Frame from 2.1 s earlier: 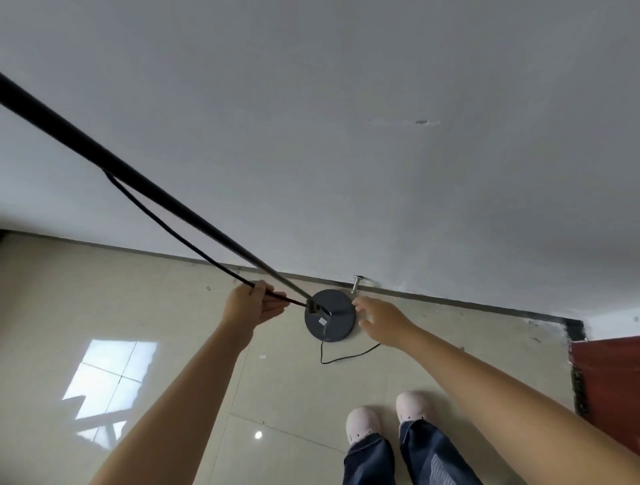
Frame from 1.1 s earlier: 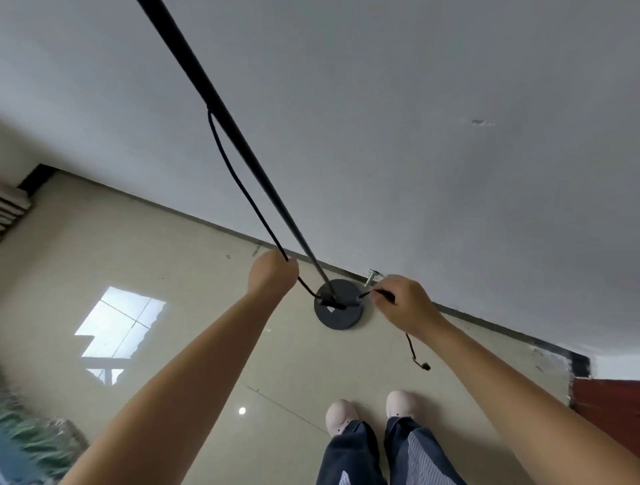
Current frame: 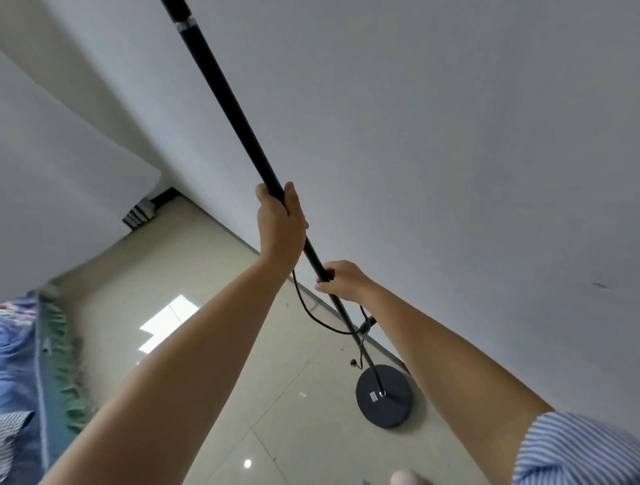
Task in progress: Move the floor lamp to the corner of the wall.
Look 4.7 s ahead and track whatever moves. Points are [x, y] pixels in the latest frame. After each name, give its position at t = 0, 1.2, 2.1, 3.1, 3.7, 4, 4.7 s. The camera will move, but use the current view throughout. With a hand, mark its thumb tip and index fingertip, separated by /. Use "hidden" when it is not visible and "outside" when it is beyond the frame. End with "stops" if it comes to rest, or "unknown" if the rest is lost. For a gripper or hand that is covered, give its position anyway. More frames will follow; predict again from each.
black floor lamp with white shade: [308, 250] outside outside [25, 121] [44, 111] [51, 111] [58, 106]
black power cord with inline switch: [362, 328] [83, 272] [22, 185] [52, 140] [64, 131] [71, 129] [84, 128]
left hand: [282, 181]/[286, 195] outside outside outside [16, 87]/[11, 86] [27, 87]/[19, 87] [43, 87]/[37, 85]
right hand: [316, 287]/[318, 288] [33, 257]/[33, 252] outside [36, 135]/[35, 132] [52, 123]/[54, 122] [59, 122]/[61, 121] [77, 119]/[79, 118]

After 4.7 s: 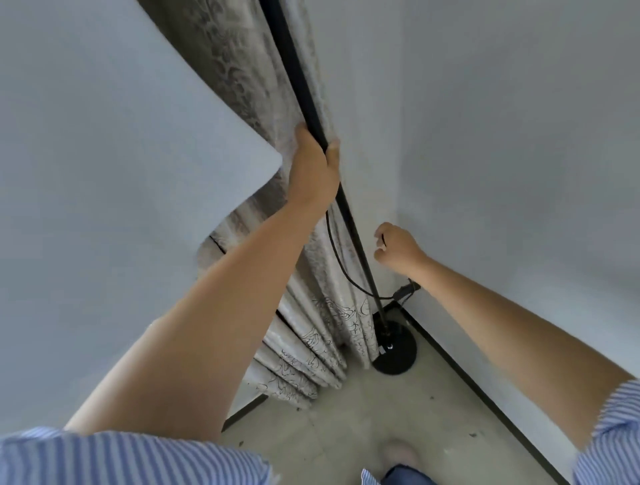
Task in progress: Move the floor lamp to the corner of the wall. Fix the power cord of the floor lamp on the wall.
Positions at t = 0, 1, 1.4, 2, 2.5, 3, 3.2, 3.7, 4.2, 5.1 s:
black floor lamp with white shade: [346, 212] [357, 224] stops
black power cord with inline switch: [402, 292] outside outside outside outside [501, 375] [495, 349] [470, 320] [473, 315] [480, 316]
left hand: [328, 137]/[297, 120] outside/[430, 476] outside outside/[379, 405] outside/[490, 481] [459, 345]/[449, 352] [483, 340]/[478, 345] [471, 304]/[466, 302] [446, 301]/[451, 304] [454, 293]/[459, 299]
right hand: [379, 250]/[375, 240] outside unknown

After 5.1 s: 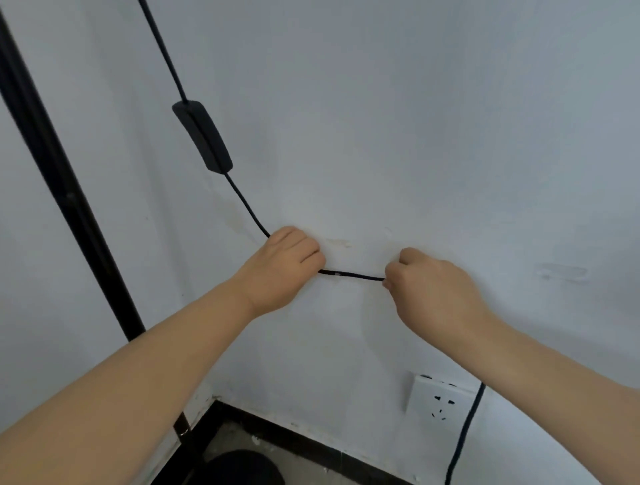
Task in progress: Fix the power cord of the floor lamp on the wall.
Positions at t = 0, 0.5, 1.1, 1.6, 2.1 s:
black power cord with inline switch: [352, 275] [415, 344] [556, 302] [556, 279] [611, 266]
left hand: [289, 263]/[302, 265] [370, 304]/[375, 310] [517, 286]/[488, 292] [524, 262]/[515, 265] [547, 278]/[560, 272]
right hand: [393, 277]/[399, 290] [447, 370]/[436, 395] [599, 284]/[585, 293] [600, 250]/[598, 261] [632, 258]/outside

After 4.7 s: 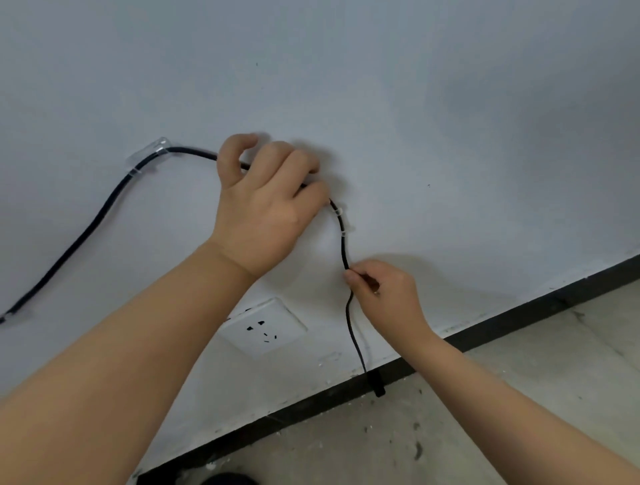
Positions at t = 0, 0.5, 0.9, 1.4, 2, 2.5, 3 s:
black power cord with inline switch: [338, 215] [340, 210] [369, 255] [357, 300] [310, 367] [326, 362] [329, 358]
left hand: [299, 181]/[304, 197] [256, 289]/[278, 278] [320, 409]/[317, 385] [330, 439]/[333, 462] [287, 384]/[295, 393] [308, 375]/[316, 382] [311, 374]/[320, 383]
right hand: [346, 269]/[344, 276] [355, 287]/[350, 282] [356, 353]/[353, 361] [340, 382]/[370, 405] [370, 356]/[351, 370] [389, 371]/[373, 374] [386, 372]/[366, 359]

